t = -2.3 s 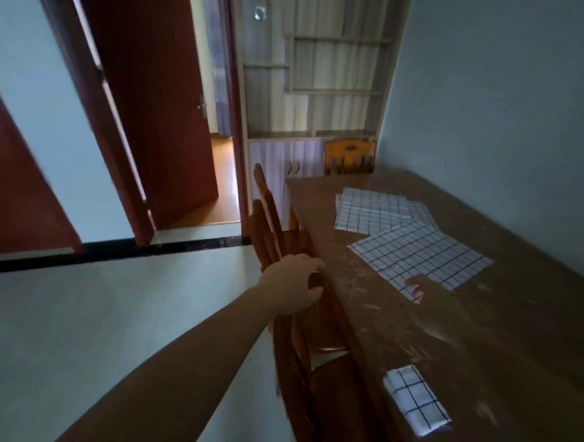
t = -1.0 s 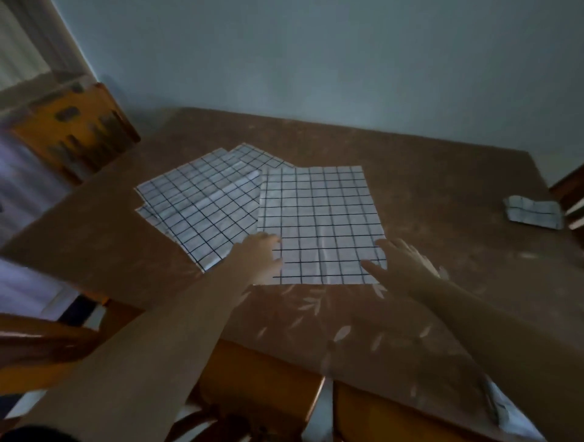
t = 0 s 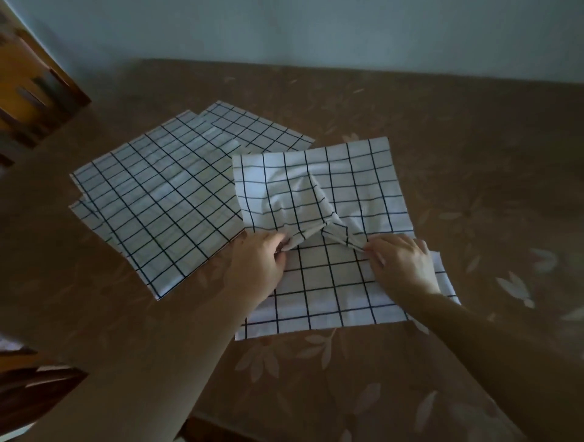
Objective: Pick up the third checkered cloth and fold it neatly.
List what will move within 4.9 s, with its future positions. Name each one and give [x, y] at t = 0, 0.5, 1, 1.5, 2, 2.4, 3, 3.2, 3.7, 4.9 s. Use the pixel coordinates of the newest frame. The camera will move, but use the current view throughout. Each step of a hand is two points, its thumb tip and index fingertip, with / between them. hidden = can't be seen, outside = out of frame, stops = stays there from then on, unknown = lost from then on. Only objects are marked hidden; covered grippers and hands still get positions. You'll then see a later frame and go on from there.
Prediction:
white checkered cloth: [328, 232] [349, 272] hidden hidden hidden hidden hidden hidden hidden hidden
left hand: [283, 249]/[285, 241] [282, 249]/[281, 259] unknown
right hand: [374, 256]/[368, 255] [366, 322]/[383, 211] unknown

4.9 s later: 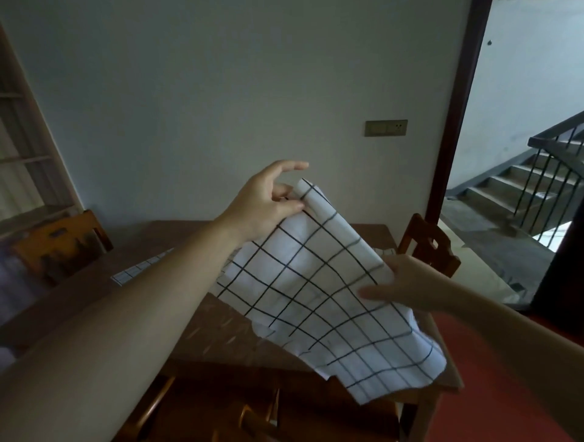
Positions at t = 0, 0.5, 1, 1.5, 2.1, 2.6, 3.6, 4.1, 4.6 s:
white checkered cloth: [319, 292] [360, 312] [357, 328] [377, 321] [353, 321] [346, 315] [356, 302] [363, 292] [362, 297]
left hand: [301, 205]/[309, 165] [361, 279]/[353, 248] [363, 267]/[362, 277] [353, 248]/[357, 258] [360, 249]/[362, 259] [345, 251]/[348, 255] [311, 239]/[311, 236] [313, 239]/[314, 232] [307, 241]/[307, 233]
right hand: [357, 292]/[364, 286] [362, 281]/[374, 280] [377, 255]/[379, 251] [392, 231]/[390, 227] [376, 221]/[408, 245] [372, 244]/[381, 250] [404, 239]/[407, 258] [413, 216]/[405, 237] [422, 210]/[414, 242]

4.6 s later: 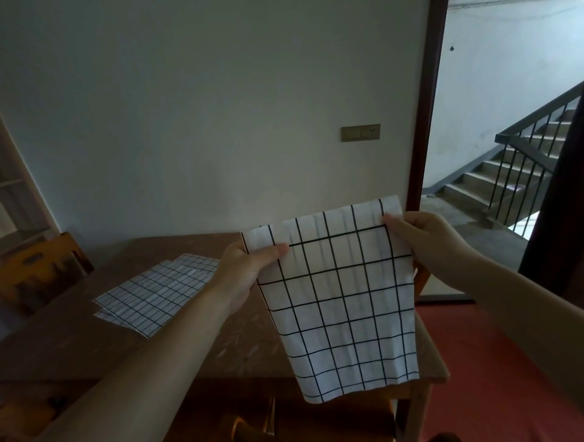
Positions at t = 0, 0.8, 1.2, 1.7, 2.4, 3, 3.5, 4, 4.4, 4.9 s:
white checkered cloth: [339, 296] [346, 292] [357, 323] [345, 308] [350, 304] [321, 319] [353, 321] [323, 312] [321, 324] [340, 309]
left hand: [285, 247]/[285, 239] [287, 249]/[291, 252] [293, 288]/[295, 279] [293, 294]/[277, 265] [293, 281]/[299, 267] [313, 260]/[318, 242] [305, 280]/[306, 275] [327, 259]/[334, 253] [320, 244]/[327, 239] [329, 234]/[347, 245]
right hand: [384, 210]/[386, 241] [388, 228]/[385, 240] [387, 255]/[378, 256] [382, 282]/[386, 256] [403, 254]/[400, 249] [351, 297]/[349, 274] [350, 266]/[354, 270] [337, 262]/[329, 255] [339, 252]/[338, 242] [341, 238]/[337, 234]

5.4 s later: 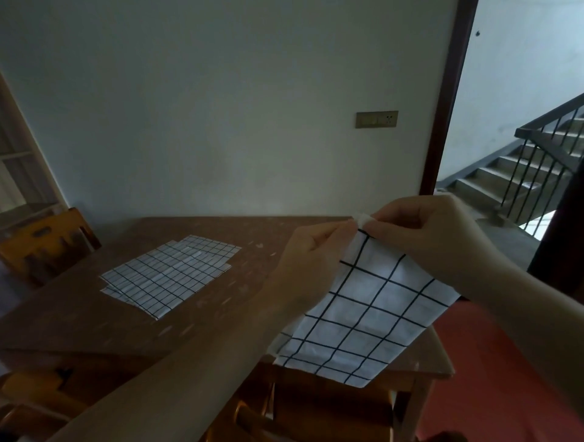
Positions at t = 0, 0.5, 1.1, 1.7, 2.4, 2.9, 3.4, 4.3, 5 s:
white checkered cloth: [370, 305] [334, 289] [345, 291] [375, 283] [376, 271] [371, 261] [368, 315] [355, 319] [386, 274]
left hand: [357, 217]/[376, 256] [308, 220]/[329, 219] [297, 215]/[321, 209] [332, 244]/[343, 242] [319, 237]/[327, 242] [329, 245]/[331, 251] [349, 267]/[364, 252] [341, 265]/[343, 272] [330, 292]/[311, 282]
right hand: [361, 220]/[362, 228] [388, 265]/[397, 278] [415, 241]/[408, 230] [439, 204]/[430, 210] [414, 247]/[405, 253] [418, 246]/[405, 236] [385, 227]/[381, 223] [395, 267]/[389, 272] [416, 213]/[419, 213]

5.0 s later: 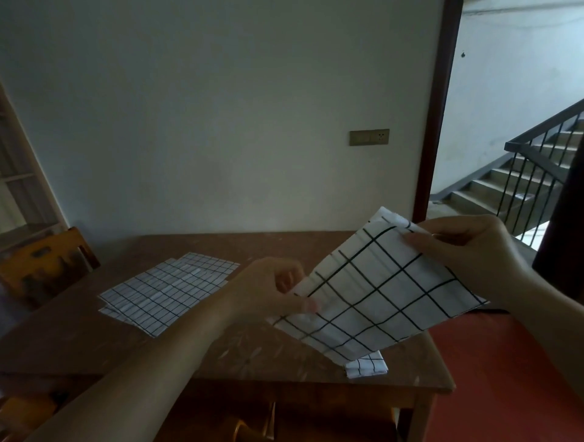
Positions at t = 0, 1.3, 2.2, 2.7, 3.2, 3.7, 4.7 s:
white checkered cloth: [376, 287] [355, 308] [346, 294] [364, 326] [362, 316] [371, 308] [369, 297]
left hand: [325, 305]/[307, 297] [332, 218]/[348, 228] [316, 269]/[320, 275] [316, 300]/[322, 288] [304, 264]/[326, 260] [326, 301]/[335, 287] [331, 281]/[346, 285]
right hand: [400, 229]/[402, 230] [414, 255]/[405, 268] [386, 315]/[381, 313] [404, 298]/[399, 311] [415, 282]/[429, 298] [429, 290]/[441, 307] [402, 279]/[390, 285]

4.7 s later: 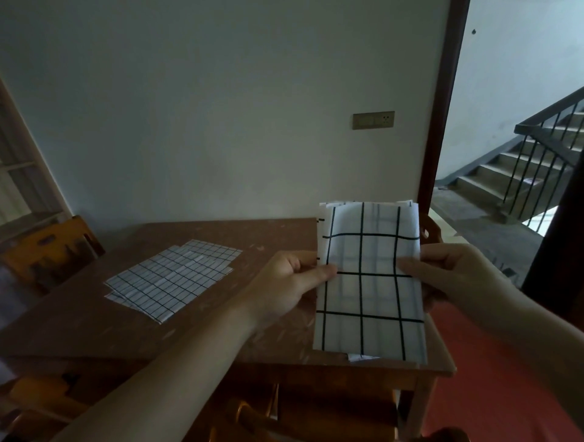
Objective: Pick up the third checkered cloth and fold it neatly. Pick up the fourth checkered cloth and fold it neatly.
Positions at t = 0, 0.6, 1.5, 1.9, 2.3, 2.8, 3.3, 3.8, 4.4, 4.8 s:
white checkered cloth: [370, 281] [353, 304] [71, 386] outside outside [134, 357] [203, 333] [203, 340] [200, 331] [200, 331]
left hand: [331, 264]/[346, 269] [299, 270]/[318, 271] [2, 403]/[22, 409] outside outside [120, 326]/[104, 348] [178, 341]/[182, 337] [176, 349]/[182, 344] [174, 332]/[180, 327] [103, 295]/[112, 289]
right hand: [404, 262]/[391, 268] [392, 291]/[384, 288] [47, 402]/[66, 405] outside/[5, 431] outside/[13, 408] [136, 344]/[141, 357] [195, 354]/[194, 352] [206, 354]/[197, 355] [209, 329]/[212, 328] [154, 299]/[165, 294]

